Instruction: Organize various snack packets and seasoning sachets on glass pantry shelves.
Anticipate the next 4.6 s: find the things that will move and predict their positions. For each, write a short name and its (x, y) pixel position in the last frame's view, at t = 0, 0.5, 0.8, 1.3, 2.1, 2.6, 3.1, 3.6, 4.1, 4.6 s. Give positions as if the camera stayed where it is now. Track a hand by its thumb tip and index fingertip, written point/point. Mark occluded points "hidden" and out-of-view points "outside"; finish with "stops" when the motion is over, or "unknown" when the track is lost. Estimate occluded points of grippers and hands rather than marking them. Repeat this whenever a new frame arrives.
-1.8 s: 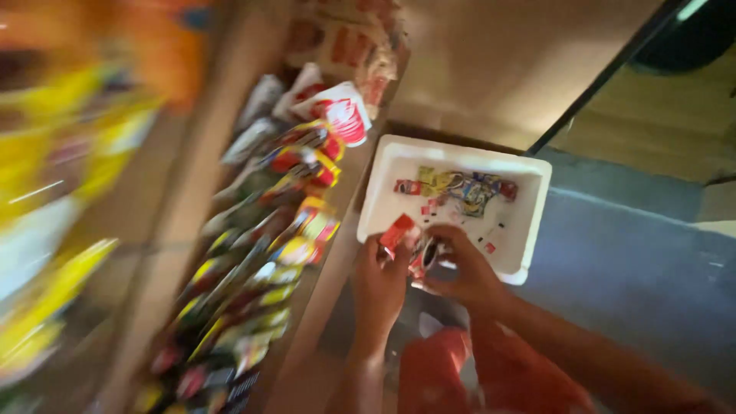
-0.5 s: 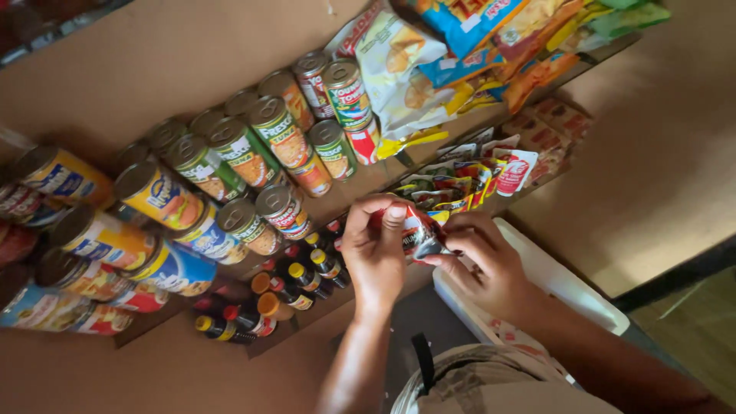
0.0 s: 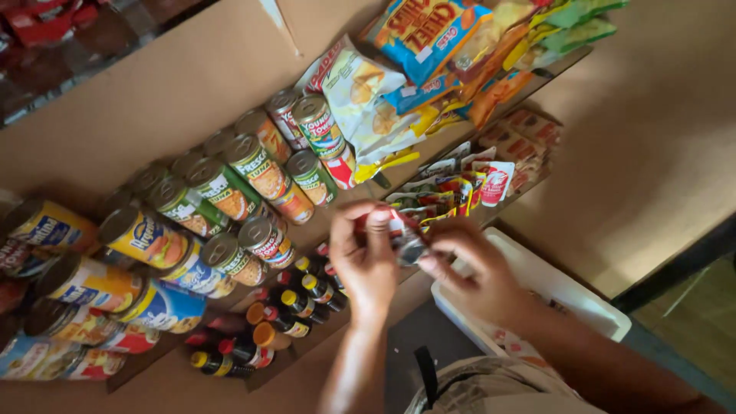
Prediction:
bunch of red coffee sachets: (403, 236) (450, 189) (457, 201) (489, 199) (473, 181) (475, 155) outside outside outside (17, 5)
left hand: (387, 211)/(385, 209) (439, 215)/(423, 208) (449, 207)/(425, 209) (477, 203)/(466, 208) (476, 199)/(452, 212) (462, 173)/(441, 145) outside outside outside outside
right hand: (423, 266)/(431, 248) (485, 222)/(482, 213) (483, 224)/(480, 209) (503, 226)/(509, 205) (498, 202)/(495, 186) (493, 195)/(511, 148) (278, 60)/outside (88, 2)/outside outside outside

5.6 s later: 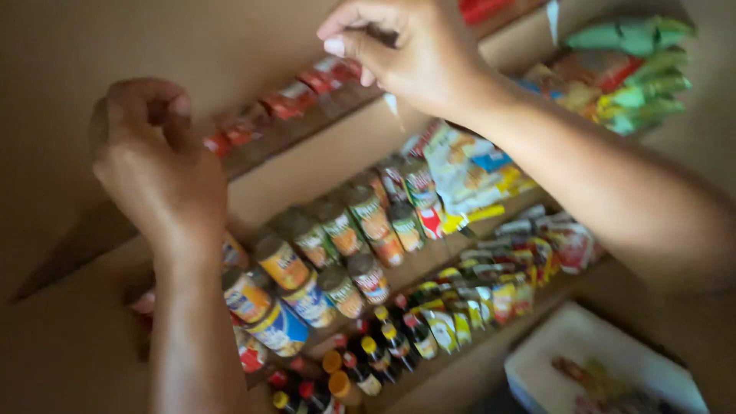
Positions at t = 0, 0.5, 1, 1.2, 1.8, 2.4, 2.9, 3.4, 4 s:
red coffee sachet: (566, 368) (566, 368) (566, 368) (566, 368) (566, 368) outside outside (520, 388) (487, 412)
left hand: (178, 124)/(184, 111) (506, 372)/(513, 364) outside outside outside outside outside (489, 405)/(489, 398) (457, 401)/(459, 402)
right hand: (339, 55)/(332, 49) (577, 327)/(575, 326) outside outside outside outside outside outside/(557, 406) outside/(517, 408)

